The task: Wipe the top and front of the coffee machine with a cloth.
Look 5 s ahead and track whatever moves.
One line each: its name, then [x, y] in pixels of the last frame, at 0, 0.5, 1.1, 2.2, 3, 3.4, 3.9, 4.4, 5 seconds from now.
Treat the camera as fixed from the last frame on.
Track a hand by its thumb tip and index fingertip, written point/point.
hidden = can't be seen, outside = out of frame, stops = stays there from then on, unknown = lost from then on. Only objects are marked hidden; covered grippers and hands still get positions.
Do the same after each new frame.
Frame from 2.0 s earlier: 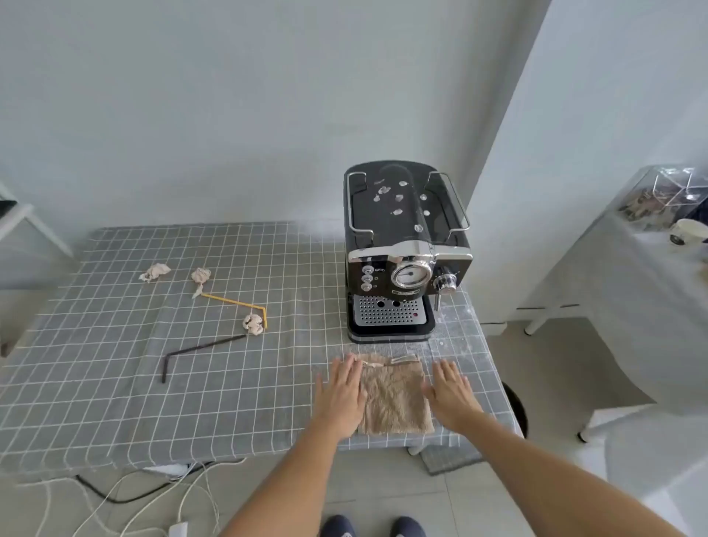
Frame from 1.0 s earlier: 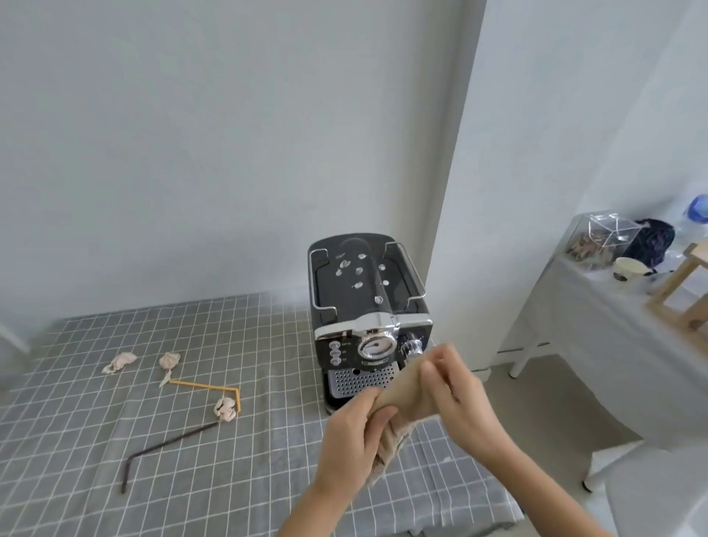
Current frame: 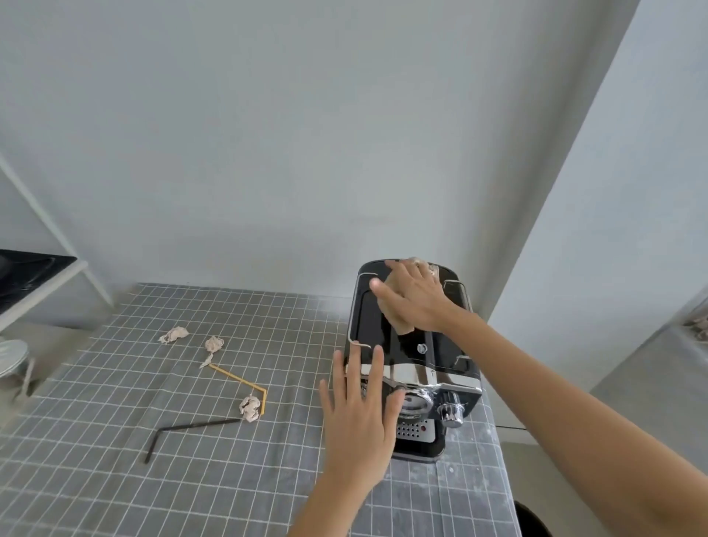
beige cloth: [400, 299] [397, 290] [452, 283] [422, 316] [418, 306] [417, 292] [413, 304] [421, 310] [420, 295]
left hand: [397, 385]/[378, 348] [395, 397]/[363, 358] [396, 400]/[363, 355] [398, 365]/[353, 314] [401, 369]/[353, 317] [400, 369]/[352, 316] [398, 370]/[354, 317] [401, 369]/[354, 316] [402, 364]/[358, 312]
right hand: [372, 288]/[387, 274] [377, 311]/[372, 302] [457, 257]/[446, 288] [442, 261]/[435, 258] [385, 297]/[379, 284] [385, 283]/[383, 271] [390, 298]/[384, 284] [388, 300]/[385, 288] [388, 280]/[388, 271]

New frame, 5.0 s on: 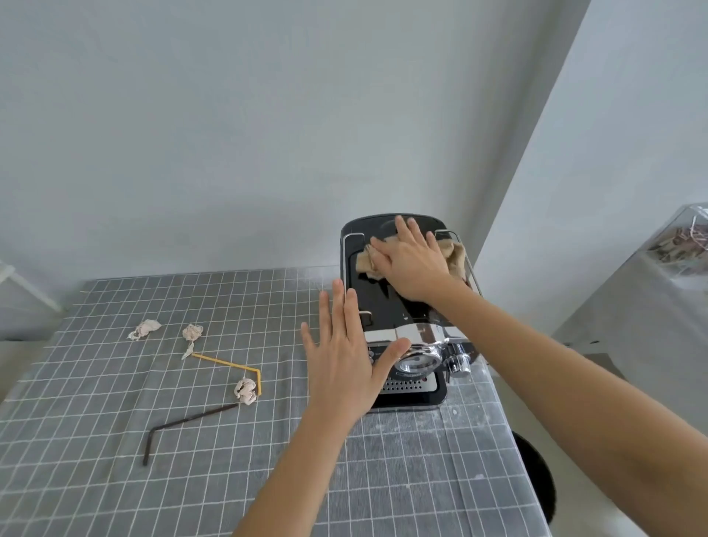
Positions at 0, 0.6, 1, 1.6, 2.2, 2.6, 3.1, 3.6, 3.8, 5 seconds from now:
beige cloth: [412, 259] [408, 249] [421, 280] [404, 292] [423, 286] [430, 324] [461, 304] [485, 371] [471, 287] [482, 336]
left hand: [405, 339]/[348, 288] [404, 339]/[348, 289] [405, 341]/[349, 288] [411, 348]/[349, 288] [421, 367]/[350, 287] [421, 391]/[350, 289] [385, 306]/[353, 271] [398, 311]/[352, 276] stops
right hand: [376, 247]/[373, 237] [374, 240]/[371, 229] [400, 281]/[407, 284] [390, 293]/[381, 281] [418, 289]/[419, 245] [404, 336]/[406, 303] [445, 306]/[442, 271] [470, 369]/[468, 333] [457, 286]/[461, 269] [458, 338]/[468, 328]

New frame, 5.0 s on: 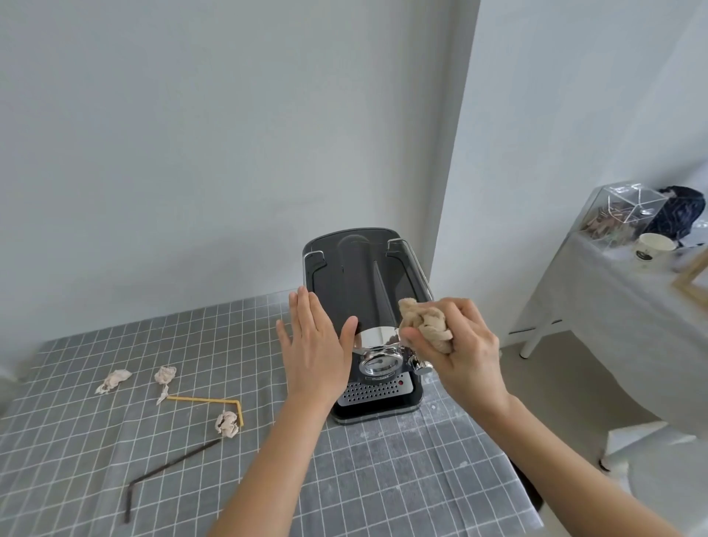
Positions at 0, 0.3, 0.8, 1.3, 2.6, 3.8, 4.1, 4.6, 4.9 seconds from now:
beige cloth: [426, 326] [467, 339] [400, 311] [390, 278] [362, 278] [345, 253] [356, 286] [371, 250] [372, 288]
left hand: [353, 316]/[307, 292] [351, 317]/[307, 293] [349, 318]/[308, 294] [347, 315]/[310, 291] [385, 345]/[308, 288] [378, 341]/[310, 287] stops
right hand: [405, 331]/[415, 321] [451, 333]/[472, 340] [378, 305]/[402, 302] [372, 246]/[383, 250] [348, 291]/[354, 288] [343, 240]/[352, 230] [361, 282]/[373, 278] [370, 242]/[379, 246] [373, 279]/[386, 285]

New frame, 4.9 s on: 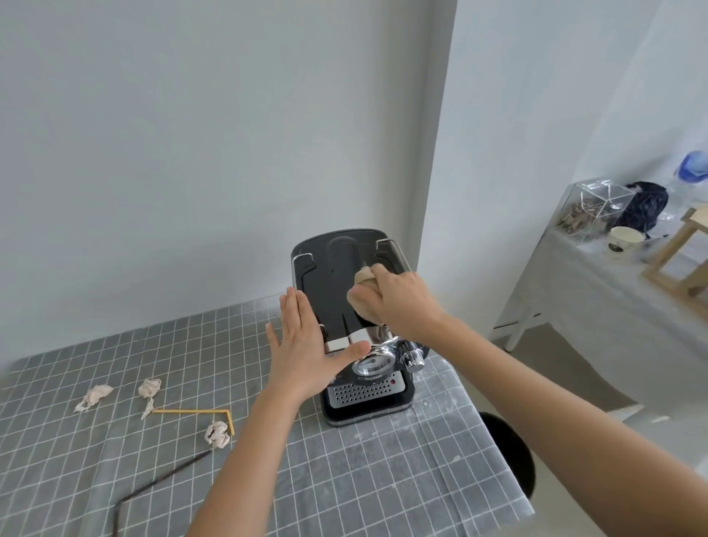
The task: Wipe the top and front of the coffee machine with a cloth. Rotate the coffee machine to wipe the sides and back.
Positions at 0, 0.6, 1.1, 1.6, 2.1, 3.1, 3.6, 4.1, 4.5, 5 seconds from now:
beige cloth: [366, 287] [370, 283] [431, 349] [479, 355] [454, 462] [486, 414] [486, 414] [486, 414] [441, 459] [457, 443]
black coffee machine: [358, 324] [358, 324] [358, 324] [358, 324] [358, 324] [346, 318] [343, 322] [350, 331] [363, 326] [363, 326]
left hand: [371, 344]/[298, 289] [372, 344]/[299, 288] [358, 334]/[303, 290] [361, 335]/[301, 291] [366, 329]/[302, 291] [281, 274]/[292, 274] [317, 238]/[319, 244] [334, 246]/[339, 253] [427, 320]/[419, 284] [428, 322]/[416, 287]
right hand: [363, 279]/[376, 285] [367, 269]/[381, 271] [445, 318]/[442, 323] [460, 339]/[474, 348] [430, 440]/[420, 424] [394, 273]/[395, 284] [359, 314]/[347, 321] [363, 355]/[354, 354] [449, 451]/[444, 435] [454, 423]/[454, 423]

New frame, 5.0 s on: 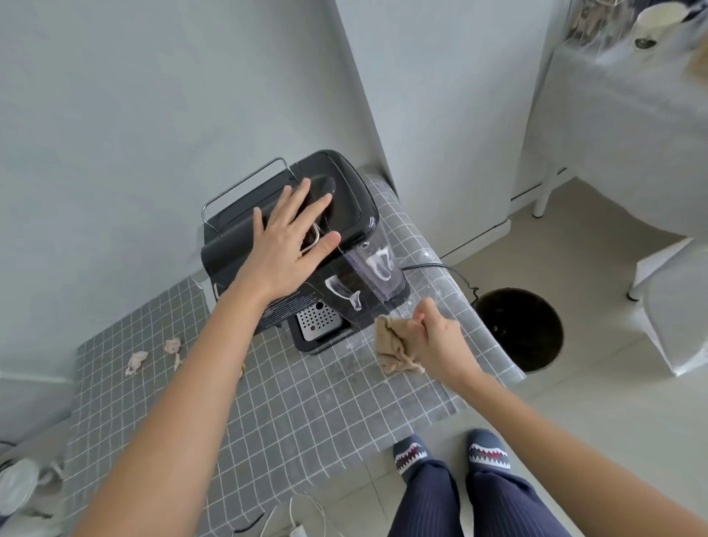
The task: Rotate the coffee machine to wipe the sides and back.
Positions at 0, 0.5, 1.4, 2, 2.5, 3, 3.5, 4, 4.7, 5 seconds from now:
beige cloth: [398, 344] [412, 359] [378, 213] [376, 253] [401, 274] [414, 324] [336, 279] [369, 305] [350, 266] [391, 279]
left hand: [337, 231]/[329, 194] [342, 242]/[338, 195] [342, 226]/[352, 194] [340, 222]/[350, 194] [341, 223]/[350, 194] [333, 215]/[350, 192] [320, 216]/[339, 186] [323, 223]/[340, 189] stops
right hand: [416, 320]/[417, 320] [402, 345]/[419, 341] [398, 209]/[391, 185] [369, 252]/[403, 234] [401, 277]/[398, 268] [385, 343]/[401, 314] [335, 285]/[359, 248] [382, 301]/[404, 308] [350, 264]/[383, 256] [398, 274]/[409, 264]

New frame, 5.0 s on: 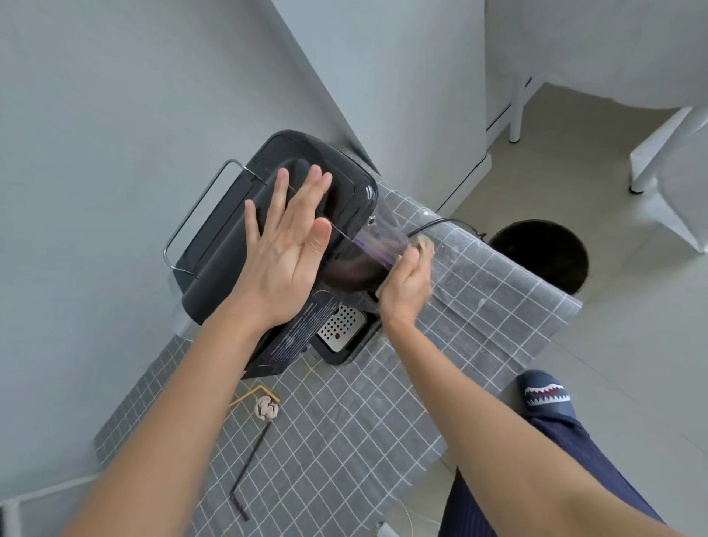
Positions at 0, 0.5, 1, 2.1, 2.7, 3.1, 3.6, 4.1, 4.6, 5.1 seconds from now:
beige cloth: [414, 257] [389, 238] [406, 276] [396, 274] [374, 348] [353, 266] [359, 272] [363, 300] [379, 302] [398, 310]
left hand: [323, 214]/[328, 170] [324, 214]/[327, 169] [324, 214]/[328, 170] [318, 214]/[327, 173] [315, 211]/[328, 172] [301, 209]/[330, 174] [296, 208]/[328, 173] [301, 213]/[327, 172] [305, 211]/[327, 173] [308, 209]/[326, 172]
right hand: [415, 248]/[421, 233] [409, 211]/[395, 198] [419, 258]/[409, 255] [411, 266]/[420, 249] [398, 303]/[379, 325] [340, 262]/[361, 223] [321, 284]/[317, 254] [391, 272]/[403, 251] [384, 271]/[383, 260] [405, 275]/[397, 283]

